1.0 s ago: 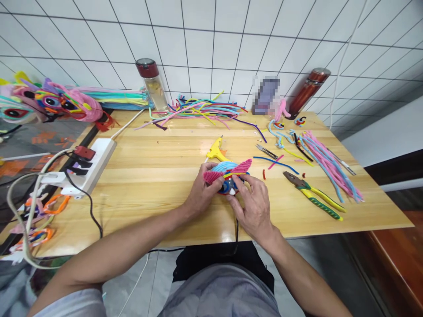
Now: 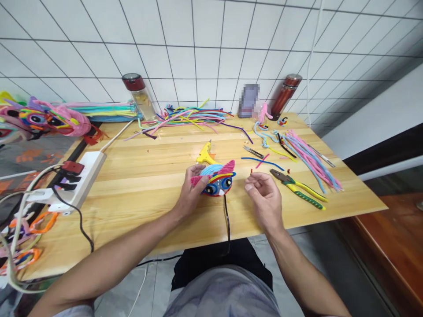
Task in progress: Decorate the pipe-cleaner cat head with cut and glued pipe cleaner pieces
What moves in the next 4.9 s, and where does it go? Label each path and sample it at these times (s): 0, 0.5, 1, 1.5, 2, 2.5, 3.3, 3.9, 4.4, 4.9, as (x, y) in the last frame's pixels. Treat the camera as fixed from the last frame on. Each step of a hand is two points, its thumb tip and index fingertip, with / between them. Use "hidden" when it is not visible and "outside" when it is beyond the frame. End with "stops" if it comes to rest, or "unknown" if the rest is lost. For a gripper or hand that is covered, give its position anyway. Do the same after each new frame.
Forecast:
left hand: (206, 175)/(203, 167) (189, 166)/(189, 158) (214, 175)/(210, 174) (266, 199)/(254, 205) (258, 192)/(253, 198) (252, 192)/(244, 196) (263, 203)/(255, 206) (265, 217)/(255, 218) (261, 210)/(259, 214) (260, 211)/(256, 215)
right hand: (245, 184)/(250, 175) (255, 187)/(257, 179) (263, 198)/(262, 188) (258, 206)/(254, 195) (261, 198)/(254, 187) (254, 199)/(250, 189) (262, 208)/(258, 199) (267, 215)/(260, 203) (264, 208)/(259, 206) (261, 210)/(258, 207)

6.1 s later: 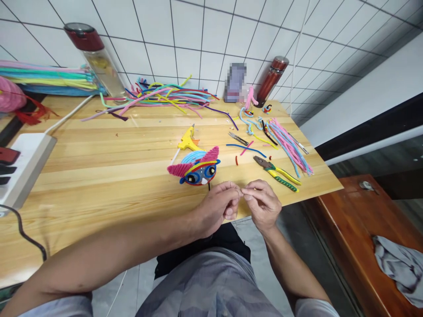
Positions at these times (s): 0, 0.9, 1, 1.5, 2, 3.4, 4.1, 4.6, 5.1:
pipe-cleaner cat head: (197, 167) (201, 156) (206, 152) (226, 131) (230, 131) (194, 135) stops
yellow hot glue gun: (188, 140) (188, 140) (188, 140) (191, 134) (189, 130) (156, 111) stops
left hand: (243, 199)/(238, 197) (167, 94)/(167, 107) (181, 124)/(182, 124) (185, 139)/(183, 124) (194, 148)/(193, 144) (226, 148)/(226, 150) (226, 150)/(222, 154) (229, 151)/(224, 155) (225, 154)/(220, 157)
right hand: (245, 194)/(240, 191) (205, 177)/(208, 145) (209, 172)/(212, 144) (227, 150)/(230, 135) (229, 149)/(231, 136) (231, 139)/(232, 129) (228, 149)/(234, 137) (231, 145)/(238, 133) (228, 152)/(233, 141)

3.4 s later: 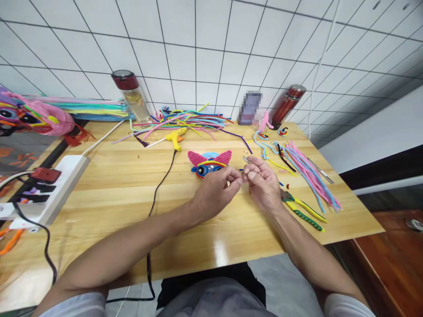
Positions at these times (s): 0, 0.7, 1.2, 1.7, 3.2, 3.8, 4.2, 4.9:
left hand: (241, 182)/(241, 183) (241, 185)/(237, 188) (244, 185)/(239, 189) (240, 187)/(234, 191) (250, 204)/(242, 209) (245, 182)/(241, 190) (241, 188)/(236, 190) (243, 186)/(239, 190)
right hand: (247, 172)/(247, 160) (243, 182)/(250, 170) (247, 178)/(253, 165) (243, 185)/(248, 174) (247, 177)/(251, 168) (246, 182)/(251, 171) (243, 185)/(249, 178) (246, 181)/(251, 172)

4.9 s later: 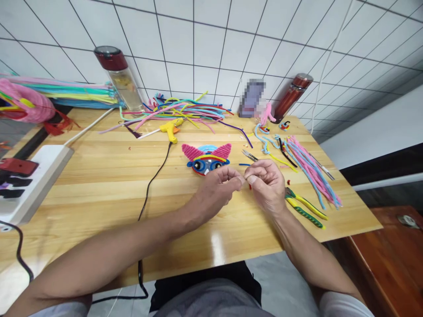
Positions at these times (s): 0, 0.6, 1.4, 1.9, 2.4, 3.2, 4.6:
left hand: (244, 181)/(240, 185) (232, 182)/(232, 190) (206, 141)/(207, 133) (211, 146)/(210, 140) (212, 161)/(213, 146) (217, 162)/(216, 160) (223, 160)/(221, 163)
right hand: (248, 176)/(254, 166) (238, 179)/(248, 172) (238, 168)/(238, 164) (223, 176)/(234, 155) (217, 175)/(227, 152) (227, 169)/(224, 165) (226, 171)/(219, 162)

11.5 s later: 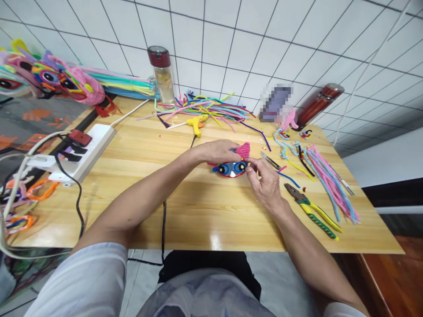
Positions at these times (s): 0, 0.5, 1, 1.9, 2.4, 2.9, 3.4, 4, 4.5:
pipe-cleaner cat head: (230, 163) (230, 162) (230, 162) (230, 162) (231, 161) (205, 89) (167, 45) (151, 34) (209, 126)
yellow hot glue gun: (196, 122) (196, 122) (196, 122) (196, 122) (196, 122) (196, 122) (196, 122) (196, 127) (276, 145)
left hand: (243, 158)/(235, 163) (242, 158)/(236, 162) (246, 155)/(236, 162) (244, 157)/(241, 156) (240, 158)/(240, 150) (203, 68)/(215, 76) (147, 13)/(165, 12) outside (219, 116)/(217, 119)
right hand: (249, 167)/(242, 161) (249, 167)/(242, 162) (250, 168)/(242, 160) (258, 166)/(251, 159) (226, 194)/(218, 193) (195, 194)/(193, 189) (197, 137)/(203, 132) (198, 135)/(201, 127) (268, 164)/(266, 155)

